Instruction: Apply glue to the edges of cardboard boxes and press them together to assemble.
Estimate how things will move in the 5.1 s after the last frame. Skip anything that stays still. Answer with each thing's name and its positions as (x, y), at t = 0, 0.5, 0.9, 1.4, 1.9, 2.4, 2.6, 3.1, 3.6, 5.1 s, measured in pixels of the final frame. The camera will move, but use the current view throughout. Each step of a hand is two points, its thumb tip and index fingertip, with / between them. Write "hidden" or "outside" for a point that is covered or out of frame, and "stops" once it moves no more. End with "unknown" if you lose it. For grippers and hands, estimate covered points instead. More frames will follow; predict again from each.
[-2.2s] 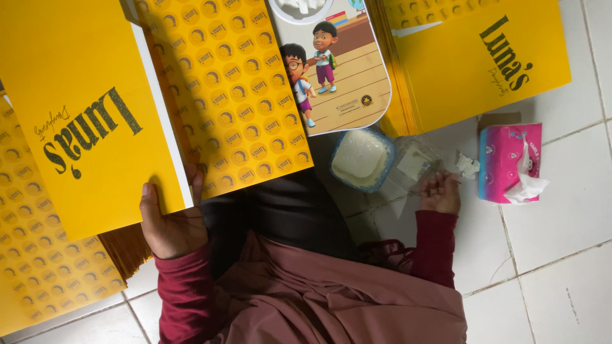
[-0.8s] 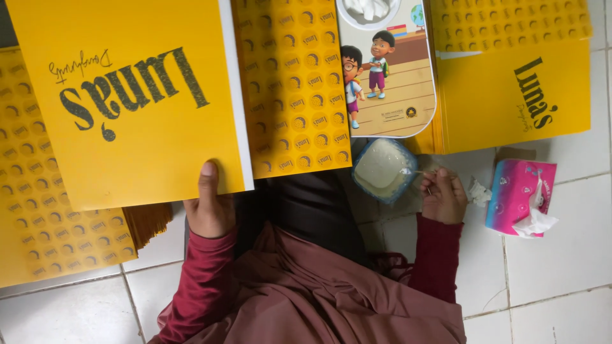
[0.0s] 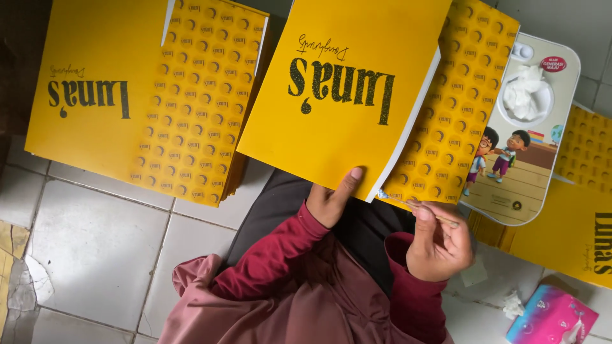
yellow Luna's cardboard box: (378, 100) (378, 100) (376, 97) (376, 90) (375, 89) stops
thin glue applicator stick: (419, 206) (425, 188) (403, 209) (438, 154) (453, 176) (431, 161) (425, 173) (446, 119) (467, 75) (469, 53)
right hand: (425, 208)/(429, 207) (430, 189)/(431, 188) (406, 205)/(405, 205) (447, 158)/(446, 155) (463, 174)/(465, 177) (435, 162)/(434, 159) (431, 169)/(431, 167) (453, 119)/(451, 116) (478, 75)/(475, 74) (478, 47)/(469, 45)

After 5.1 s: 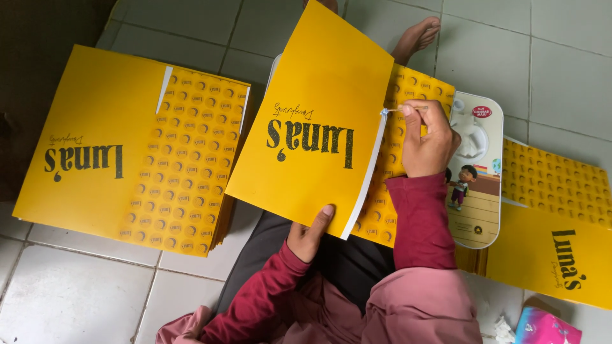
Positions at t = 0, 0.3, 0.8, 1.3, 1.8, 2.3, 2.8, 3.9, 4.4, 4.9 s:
yellow Luna's cardboard box: (339, 137) (341, 138) (341, 137) (341, 138) (343, 141) (343, 142) (333, 150) (318, 143) (323, 144) (325, 138)
thin glue applicator stick: (406, 110) (403, 143) (402, 122) (393, 182) (372, 235) (380, 223) (417, 277) (354, 244) (378, 269) (369, 213)
left hand: (329, 204)/(333, 199) (329, 203)/(333, 198) (328, 205)/(332, 198) (328, 203)/(332, 199) (329, 207)/(333, 195) (329, 207)/(334, 194) (322, 216)/(324, 187) (333, 204)/(335, 193) (331, 206)/(326, 210) (322, 201)/(324, 180)
right hand: (412, 105)/(405, 104) (408, 136)/(404, 133) (412, 120)/(405, 114) (397, 182)/(392, 176) (375, 237)/(372, 234) (383, 227)/(382, 223) (422, 283)/(428, 278) (359, 262)/(360, 260) (397, 285)/(396, 286) (375, 208)/(377, 208)

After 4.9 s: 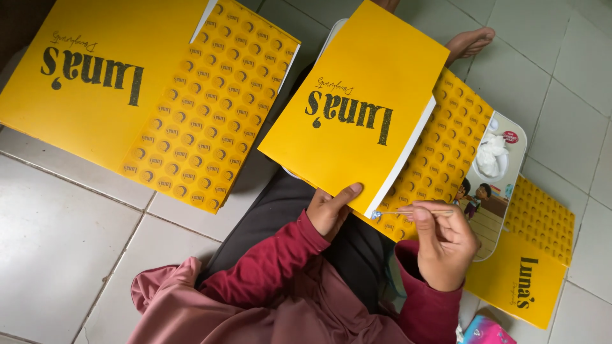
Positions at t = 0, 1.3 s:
thin glue applicator stick: (412, 212) (439, 158)
right hand: (421, 209)/(420, 209) (452, 150)/(449, 153)

